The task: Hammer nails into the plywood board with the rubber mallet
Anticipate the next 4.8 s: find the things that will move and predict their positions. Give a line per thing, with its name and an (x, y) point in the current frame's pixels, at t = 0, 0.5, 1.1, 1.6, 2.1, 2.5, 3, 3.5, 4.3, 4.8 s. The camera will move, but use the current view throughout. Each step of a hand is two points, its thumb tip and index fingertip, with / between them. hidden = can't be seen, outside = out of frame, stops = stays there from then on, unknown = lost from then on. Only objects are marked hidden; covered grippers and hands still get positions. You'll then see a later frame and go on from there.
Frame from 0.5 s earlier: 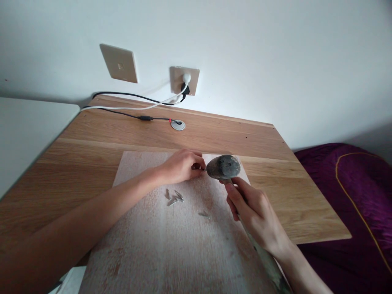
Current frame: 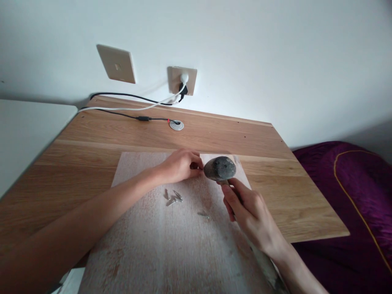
rubber mallet: (220, 171) (222, 184) stops
small metal nail: (203, 215) (203, 215) (203, 215) (207, 212) (197, 177) (194, 163) (190, 165) (190, 168) stops
left hand: (198, 171)/(202, 174) (198, 171)/(200, 172) (202, 200)/(200, 206) (207, 215)/(204, 218) (196, 177)/(195, 180) (194, 167)/(196, 164) (189, 167)/(191, 169) (187, 168)/(191, 171) (189, 169)/(192, 171) (190, 171)/(195, 163)
right hand: (221, 184)/(220, 197) (224, 198)/(224, 215) stops

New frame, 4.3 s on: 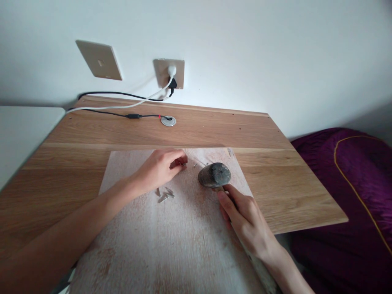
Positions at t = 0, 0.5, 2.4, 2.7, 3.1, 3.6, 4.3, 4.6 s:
rubber mallet: (215, 177) (215, 177) (205, 176) stops
small metal nail: (169, 191) (169, 191) (169, 191) (169, 191) (170, 158) (170, 162) (173, 165) (172, 165)
left hand: (182, 165)/(184, 167) (182, 167)/(187, 158) (169, 187)/(181, 185) (168, 189)/(177, 192) (171, 160)/(175, 161) (171, 162)/(171, 163) (173, 165)/(173, 167) (170, 165)/(174, 162)
right hand: (217, 191)/(220, 208) (217, 191)/(219, 208) (207, 191)/(209, 207) stops

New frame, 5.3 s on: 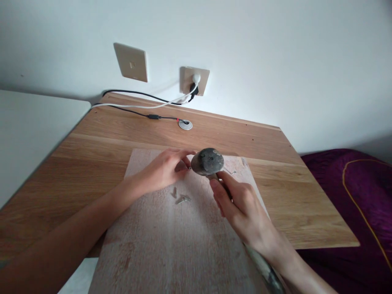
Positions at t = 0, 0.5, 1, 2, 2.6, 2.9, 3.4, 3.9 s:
rubber mallet: (208, 164) (205, 167) (203, 168) (215, 184) stops
small metal nail: (175, 193) (175, 193) (175, 193) hidden (180, 165) (179, 167) stops
right hand: (209, 180)/(209, 192) (208, 182)/(208, 192) (207, 184)/(208, 194) (215, 201)/(216, 213) stops

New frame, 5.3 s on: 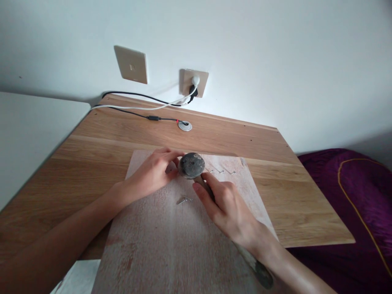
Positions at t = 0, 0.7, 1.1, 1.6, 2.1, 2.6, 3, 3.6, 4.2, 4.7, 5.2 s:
rubber mallet: (193, 167) (192, 168) (192, 170) (201, 181) (218, 196) stops
small metal nail: (180, 201) (180, 201) (180, 201) (180, 201) (180, 201) (180, 201) (177, 192) (161, 155) (168, 166) (170, 167) (171, 168)
left hand: (176, 167)/(187, 163) (177, 167)/(188, 159) (176, 165)/(187, 159) (176, 167)/(187, 158) (179, 172)/(188, 160) (180, 197)/(180, 204) (175, 189)/(174, 195) (168, 158)/(168, 154) (171, 165)/(166, 167) (173, 165)/(167, 169) (174, 167)/(167, 171)
right hand: (195, 185)/(198, 194) (195, 187)/(200, 197) (195, 188)/(200, 198) (205, 199)/(210, 214) (221, 214)/(221, 225) stops

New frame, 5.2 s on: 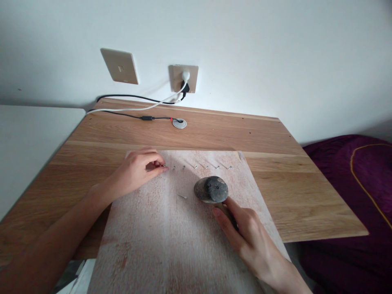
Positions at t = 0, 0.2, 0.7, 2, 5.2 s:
rubber mallet: (212, 191) (212, 191) (212, 192) (172, 162) (168, 161)
small metal nail: (164, 167) (164, 167) (164, 166) hidden (155, 164)
right hand: (213, 210)/(218, 223) (213, 210)/(218, 223) (214, 210)/(219, 225) (176, 179)/(185, 189) (171, 180)/(178, 191)

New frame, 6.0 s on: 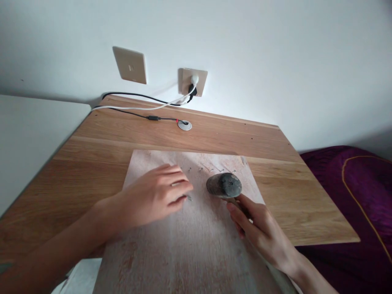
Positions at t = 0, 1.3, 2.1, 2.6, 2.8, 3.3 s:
rubber mallet: (225, 187) (223, 187) (208, 181) (169, 159) (166, 164) (169, 163)
small metal nail: (188, 198) (158, 167) (157, 168) (153, 167) stops
left hand: (185, 192)/(186, 194) (160, 167)/(158, 169) (159, 168)/(160, 164) (156, 168)/(162, 157) (157, 169)/(162, 151) (157, 169)/(163, 155)
right hand: (225, 203)/(232, 220) (222, 203)/(224, 213) (205, 198)/(216, 212) (167, 177)/(174, 186) (166, 180)/(172, 188) (169, 179)/(176, 187)

